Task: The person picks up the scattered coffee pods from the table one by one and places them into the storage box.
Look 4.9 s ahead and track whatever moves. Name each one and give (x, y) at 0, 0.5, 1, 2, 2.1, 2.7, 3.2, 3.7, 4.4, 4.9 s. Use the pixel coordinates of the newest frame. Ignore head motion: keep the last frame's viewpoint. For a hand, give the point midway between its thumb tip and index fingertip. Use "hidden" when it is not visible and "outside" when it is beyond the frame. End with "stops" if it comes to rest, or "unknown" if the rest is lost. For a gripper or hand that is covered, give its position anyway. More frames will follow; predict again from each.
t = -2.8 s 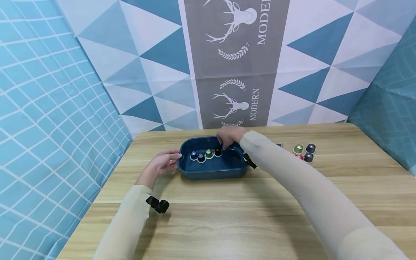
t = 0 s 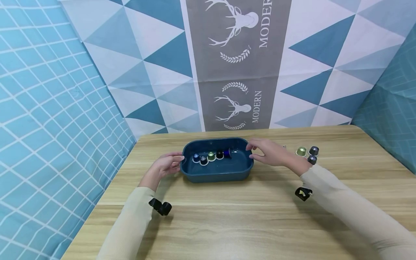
red coffee pod: hidden hidden hidden (301, 158) (301, 159) (299, 160) (292, 158) (284, 160) (278, 159) (273, 159)
right hand: (245, 155) (264, 156) (277, 158) (293, 161) (294, 162) (294, 165) (287, 163) (279, 164) (274, 164) (268, 164)

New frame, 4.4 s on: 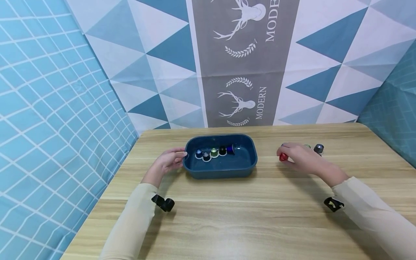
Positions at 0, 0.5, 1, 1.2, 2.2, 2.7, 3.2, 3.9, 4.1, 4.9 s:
red coffee pod: (283, 157) (278, 157) (270, 154) (268, 152) (241, 142) (231, 137) (219, 135) (203, 143) (203, 144) (207, 149)
right hand: (278, 162) (272, 162) (264, 159) (262, 157) (236, 148) (226, 143) (214, 140) (200, 148) (201, 149) (203, 151)

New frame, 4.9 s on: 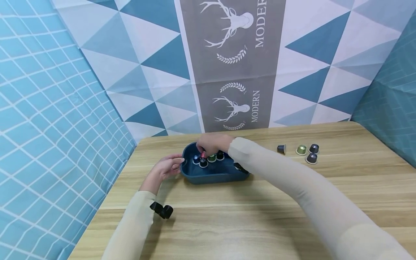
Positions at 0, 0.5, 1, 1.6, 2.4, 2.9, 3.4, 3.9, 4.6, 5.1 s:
right hand: (199, 156) (205, 158) (212, 159) (224, 158) (246, 158) (264, 157) (283, 156) (297, 157) (306, 160) (306, 160)

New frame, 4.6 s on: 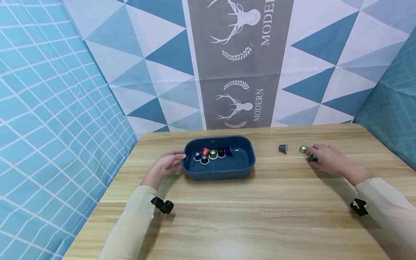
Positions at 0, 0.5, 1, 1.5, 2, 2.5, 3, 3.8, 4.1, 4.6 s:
dark charcoal coffee pod: (313, 157) (312, 158) (305, 155) (300, 154) (293, 155) (287, 153) (282, 149) (269, 143) (264, 142) (257, 141)
right hand: (308, 161) (308, 160) (302, 158) (297, 156) (290, 157) (283, 155) (278, 151) (266, 146) (261, 145) (252, 143)

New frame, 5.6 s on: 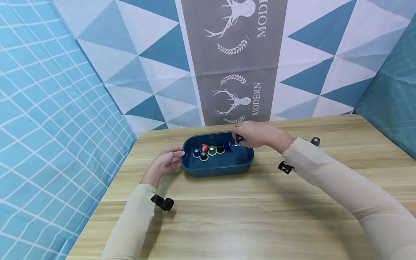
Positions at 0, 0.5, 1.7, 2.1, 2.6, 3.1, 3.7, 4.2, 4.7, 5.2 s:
dark charcoal coffee pod: (239, 138) (234, 139) (222, 148) (220, 151) (223, 154) stops
right hand: (235, 142) (231, 141) (217, 148) (215, 152) (216, 151) (224, 150) (241, 145) (260, 144) (272, 142) (279, 142)

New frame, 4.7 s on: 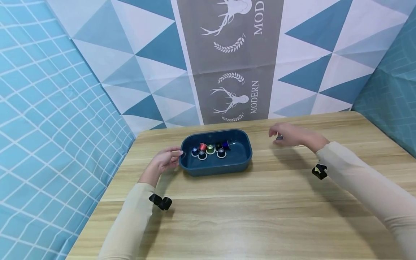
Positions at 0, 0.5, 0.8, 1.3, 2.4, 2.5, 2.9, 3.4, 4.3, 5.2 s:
blue-gray coffee pod: (280, 138) (280, 138) (280, 140) (281, 140) (279, 144) (278, 144) (276, 145) (272, 144) (261, 145) (245, 146)
right hand: (270, 140) (276, 140) (276, 140) (277, 141) (274, 146) (274, 146) (271, 146) (267, 147) (255, 148) (239, 150)

